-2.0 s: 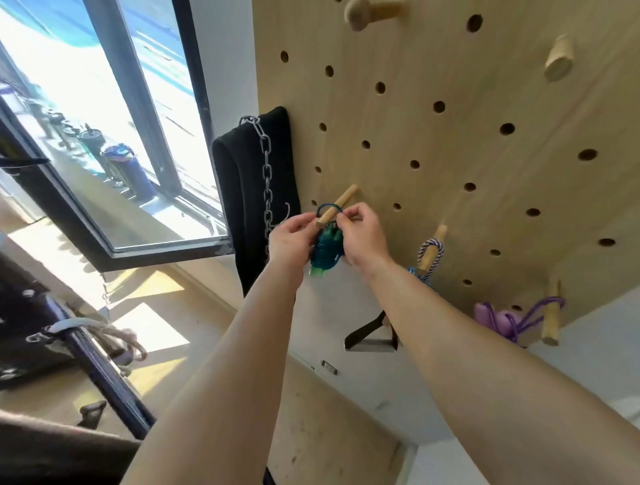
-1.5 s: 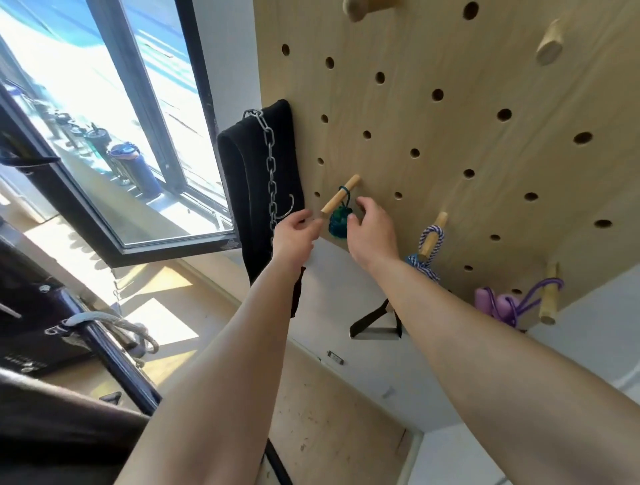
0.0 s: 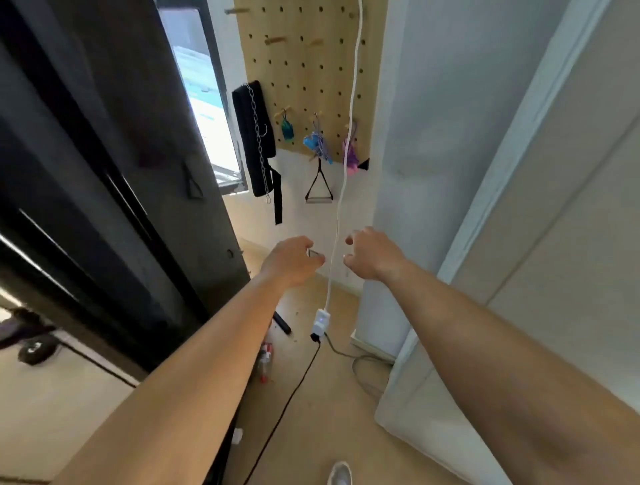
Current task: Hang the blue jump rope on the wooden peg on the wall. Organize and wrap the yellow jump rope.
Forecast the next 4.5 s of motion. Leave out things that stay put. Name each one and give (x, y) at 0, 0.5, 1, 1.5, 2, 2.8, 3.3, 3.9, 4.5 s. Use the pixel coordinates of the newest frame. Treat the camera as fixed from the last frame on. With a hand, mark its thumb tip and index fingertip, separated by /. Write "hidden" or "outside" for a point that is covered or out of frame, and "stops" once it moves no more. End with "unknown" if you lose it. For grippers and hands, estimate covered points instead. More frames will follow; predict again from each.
left hand: (324, 256)/(312, 241) outside/(365, 461) outside outside outside outside outside outside outside
right hand: (348, 254)/(350, 239) (410, 474)/(405, 457) outside outside outside outside outside outside outside

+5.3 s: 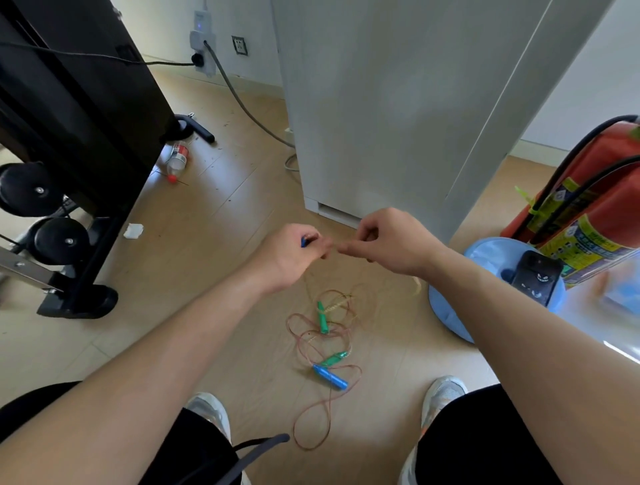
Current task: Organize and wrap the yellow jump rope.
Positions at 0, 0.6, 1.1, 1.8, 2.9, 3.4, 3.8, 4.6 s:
yellow jump rope with blue handles: (322, 262) (297, 269) (301, 252) (298, 252) (320, 244) (301, 246) (303, 261) (364, 270)
left hand: (327, 238)/(324, 257) (288, 231)/(289, 225) (240, 221)/(240, 237) (244, 224)/(245, 227) (244, 212)/(247, 229) (287, 227)/(293, 238) (317, 252)/(327, 248) (290, 255)/(294, 271)
right hand: (337, 244)/(363, 253) (355, 238)/(358, 250) (376, 235)/(390, 254) (366, 239)/(371, 259) (359, 241)/(368, 261) (346, 237)/(360, 254) (322, 249)/(331, 267) (354, 252)/(347, 271)

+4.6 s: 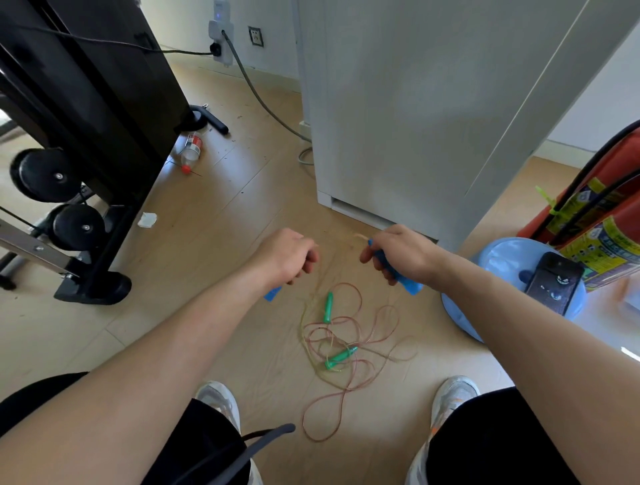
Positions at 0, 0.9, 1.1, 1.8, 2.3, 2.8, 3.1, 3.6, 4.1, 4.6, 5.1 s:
yellow jump rope with blue handles: (385, 265) (321, 284) (314, 283) (333, 287) (313, 292) (312, 270) (312, 256) (321, 253) (343, 246) (344, 253) (342, 288)
left hand: (310, 248)/(313, 264) (342, 250)/(341, 249) (340, 258)/(338, 255) (342, 250)/(358, 259) (336, 267)/(347, 276) (325, 224)/(339, 232) (311, 216)/(326, 209) (326, 232)/(325, 219) (339, 241)/(341, 217) (337, 242)/(342, 217) (346, 263)/(356, 245)
right hand: (375, 246)/(368, 266) (328, 277)/(333, 263) (363, 238)/(348, 229) (342, 241)/(351, 244) (363, 232)/(373, 250) (357, 230)/(375, 258) (334, 262)/(332, 278) (320, 291)/(301, 267) (322, 267)/(354, 231) (322, 274)/(337, 255) (351, 250)/(352, 256)

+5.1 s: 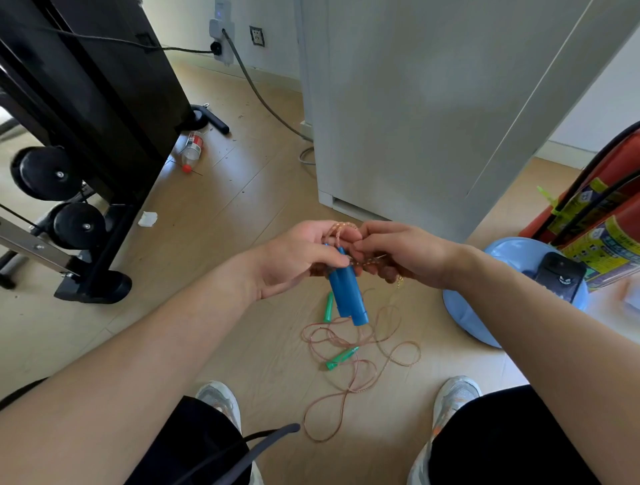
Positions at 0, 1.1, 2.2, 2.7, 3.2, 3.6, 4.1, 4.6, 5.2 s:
yellow jump rope with blue handles: (346, 286) (339, 289) (339, 273) (337, 286) (323, 277) (318, 267) (298, 249) (309, 259) (298, 267)
left hand: (350, 260)/(360, 243) (338, 246)/(344, 253) (331, 235)/(338, 229) (353, 277)/(344, 248) (336, 284)/(341, 261) (325, 274)/(333, 258) (296, 260)/(312, 242) (319, 274)/(325, 252) (316, 266)/(322, 234)
right hand: (354, 248)/(355, 254) (349, 248)/(354, 249) (337, 246)/(344, 258) (346, 250)/(348, 259) (344, 257)/(361, 263) (355, 258)/(352, 247) (371, 261)/(371, 248) (388, 243)/(380, 232) (342, 251)/(320, 241)

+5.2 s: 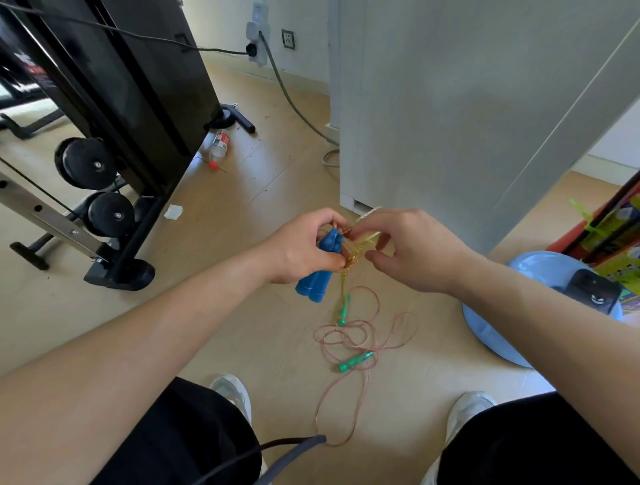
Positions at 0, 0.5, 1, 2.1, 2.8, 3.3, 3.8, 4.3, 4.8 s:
yellow jump rope with blue handles: (324, 266) (315, 264) (314, 266) (324, 272) (309, 261) (328, 271) (302, 257) (328, 276) (346, 277)
left hand: (341, 266)/(350, 234) (325, 274)/(338, 252) (330, 263)/(342, 235) (344, 268)/(353, 242) (309, 265)/(330, 247) (345, 264)/(361, 240) (308, 254)/(324, 236) (350, 260)/(357, 241) (367, 264)/(368, 239)
right hand: (369, 253)/(347, 241) (376, 248)/(367, 250) (379, 260)/(369, 240) (366, 278)/(365, 272) (414, 255)/(411, 264) (352, 281)/(362, 264) (400, 240)/(393, 245) (352, 254)/(370, 279) (363, 287)/(358, 235)

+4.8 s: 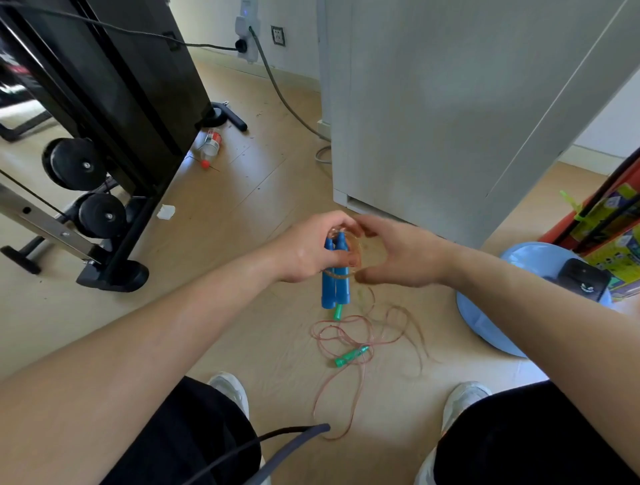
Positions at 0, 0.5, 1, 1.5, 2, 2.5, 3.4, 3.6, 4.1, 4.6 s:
yellow jump rope with blue handles: (337, 270) (354, 251) (363, 246) (366, 243) (365, 276) (359, 281) (384, 273) (357, 264) (387, 286) (359, 280)
left hand: (357, 257)/(358, 232) (360, 232)/(354, 216) (345, 223)/(340, 223) (337, 228)/(350, 225) (362, 248)/(347, 251) (345, 259)/(342, 256) (364, 257)/(362, 253) (334, 248)/(331, 250) (361, 271)/(359, 268) (334, 266)/(333, 264)
right hand: (354, 279)/(348, 229) (339, 272)/(351, 260) (348, 263)/(367, 260) (353, 260)/(369, 254) (351, 293)/(365, 283) (348, 292)/(363, 278) (398, 204)/(408, 213) (362, 221)/(378, 235) (400, 191)/(408, 203) (394, 231)/(394, 247)

